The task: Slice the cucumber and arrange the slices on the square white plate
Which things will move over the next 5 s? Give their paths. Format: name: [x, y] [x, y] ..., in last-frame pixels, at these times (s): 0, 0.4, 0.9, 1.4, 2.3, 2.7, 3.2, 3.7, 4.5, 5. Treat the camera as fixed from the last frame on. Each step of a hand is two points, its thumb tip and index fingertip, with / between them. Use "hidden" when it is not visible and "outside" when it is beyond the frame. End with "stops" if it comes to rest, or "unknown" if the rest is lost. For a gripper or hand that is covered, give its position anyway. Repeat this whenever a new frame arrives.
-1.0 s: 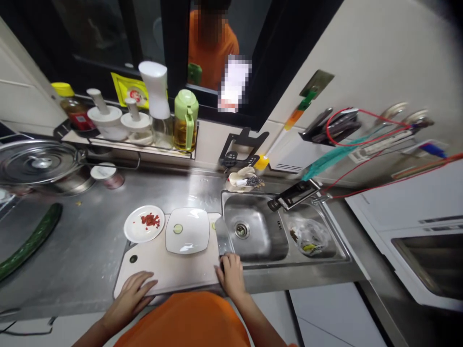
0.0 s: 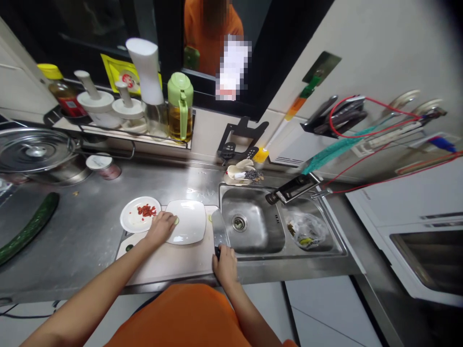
square white plate: [186, 222] [186, 222] [186, 222] [186, 222] [186, 194] [187, 191] stops
black-handled kitchen knife: [218, 235] [218, 235] [218, 235] [218, 235] [218, 235] [218, 235] [218, 235] [218, 235] [215, 231] [210, 240]
thin cucumber slice: [176, 220] [175, 223] [199, 240] hidden hidden hidden hidden hidden hidden hidden
dark green cucumber end piece: [130, 248] [130, 248] [130, 248] [130, 248] [130, 248] [130, 248] [130, 248] [130, 248] [132, 245] [200, 213]
left hand: [175, 222]/[178, 218] [174, 223]/[174, 223] [195, 240]/[194, 236] unknown
right hand: [218, 255]/[218, 249] [216, 255]/[217, 248] [204, 244]/[204, 236] [225, 242]/[223, 244] [219, 248]/[219, 244] [214, 254]/[217, 245] [214, 254]/[217, 244] [214, 254]/[217, 244] [215, 252]/[216, 246] [217, 264]/[212, 253]

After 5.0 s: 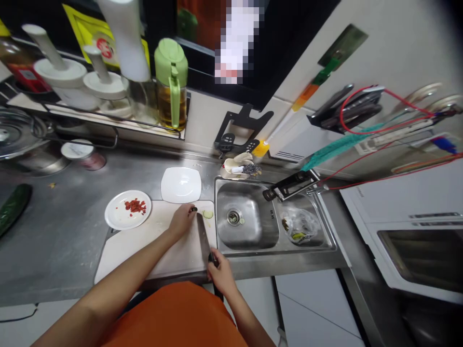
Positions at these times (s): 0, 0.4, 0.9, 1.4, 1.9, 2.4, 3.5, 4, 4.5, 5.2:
black-handled kitchen knife: [204, 241] [229, 234] [238, 236] [240, 222] [220, 227] [217, 229] [193, 232] [192, 232] [195, 241] [189, 232]
long green cucumber: [11, 212] [11, 212] [11, 212] [11, 212] outside outside [140, 254] [143, 254] [145, 251] [144, 249]
left hand: [194, 211]/[196, 209] [201, 213]/[203, 211] [204, 218]/[207, 210] [67, 220]/[30, 214] [30, 215]/outside [84, 213]/[74, 203] [161, 257]/[165, 242] [183, 246]/[188, 236] stops
right hand: [211, 262]/[206, 250] [228, 249]/[225, 240] [237, 250]/[236, 241] [239, 238]/[240, 229] [223, 244]/[224, 234] [221, 245]/[221, 234] [205, 253]/[203, 246] [208, 251]/[200, 246] [213, 262]/[203, 257] [205, 254]/[199, 249]

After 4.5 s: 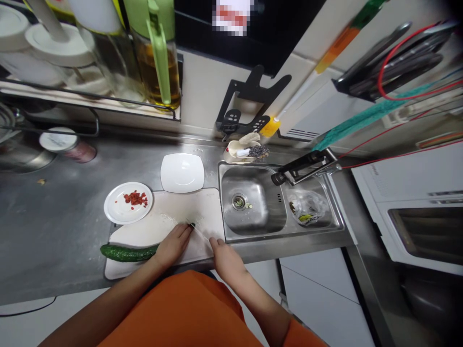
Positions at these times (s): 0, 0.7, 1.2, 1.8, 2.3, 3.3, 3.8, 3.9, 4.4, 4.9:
black-handled kitchen knife: [202, 234] [195, 225] [212, 226] [200, 231] [202, 234] [202, 234] [199, 230] [198, 229] [198, 228] [202, 235]
long green cucumber: [148, 253] [147, 251] [146, 253] [149, 251] [154, 247] [157, 241] stops
right hand: [222, 252]/[211, 247] [213, 243]/[206, 238] [228, 245]/[220, 239] [218, 248]/[210, 244] [224, 257]/[214, 254] [225, 257]/[215, 254] [220, 251]/[211, 249] [218, 249]/[209, 247] [216, 246]/[208, 243] [224, 259]/[214, 255]

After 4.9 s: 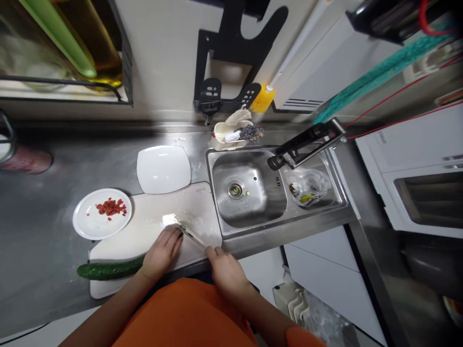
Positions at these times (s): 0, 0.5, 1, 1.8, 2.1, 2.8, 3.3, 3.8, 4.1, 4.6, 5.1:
black-handled kitchen knife: [195, 237] [193, 235] [184, 227] [194, 237] [193, 237] [185, 225] [193, 237] [192, 237] [186, 229] [187, 225] [193, 239]
right hand: [220, 261]/[209, 257] [217, 256]/[207, 253] [204, 244]/[197, 242] [220, 261]/[210, 257] [218, 257]/[208, 255] [206, 244]/[198, 241] [217, 259]/[207, 256] [216, 256]/[207, 254] [208, 248]/[200, 247] [209, 244]/[201, 242] [217, 258]/[208, 256]

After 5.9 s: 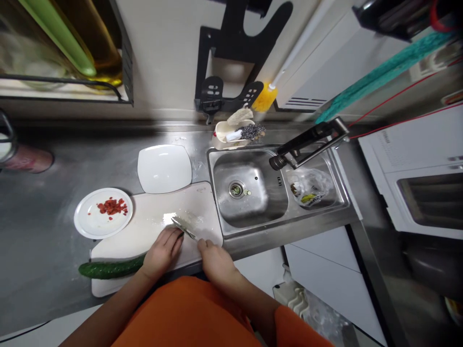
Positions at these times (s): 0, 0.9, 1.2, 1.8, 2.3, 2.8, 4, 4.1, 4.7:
black-handled kitchen knife: [186, 229] [190, 232] [192, 237] [187, 230] [182, 224] [193, 237] [181, 225] [181, 225] [192, 236]
right hand: [208, 249]/[202, 248] [215, 254]/[207, 251] [216, 257]/[208, 254] [210, 251]/[202, 250] [203, 244]/[197, 241] [217, 259]/[208, 256] [201, 244]/[195, 240] [202, 244]/[196, 241] [215, 256]/[207, 254]

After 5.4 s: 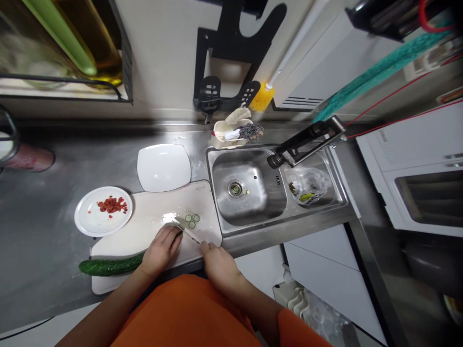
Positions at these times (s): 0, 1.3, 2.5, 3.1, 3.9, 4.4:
black-handled kitchen knife: [190, 232] [187, 228] [196, 236] [201, 239] [208, 246] [199, 248]
long green cucumber: [130, 263] [109, 275] [16, 279] stops
left hand: [179, 237]/[182, 230] [147, 248]/[149, 229] [171, 239]/[174, 228] [193, 225]/[199, 219] [183, 227]/[182, 225] [168, 223]/[168, 221]
right hand: [212, 252]/[204, 251] [207, 245]/[203, 243] [205, 248]/[201, 240] [209, 250]/[206, 249] [222, 260]/[218, 259] [219, 263]/[213, 259]

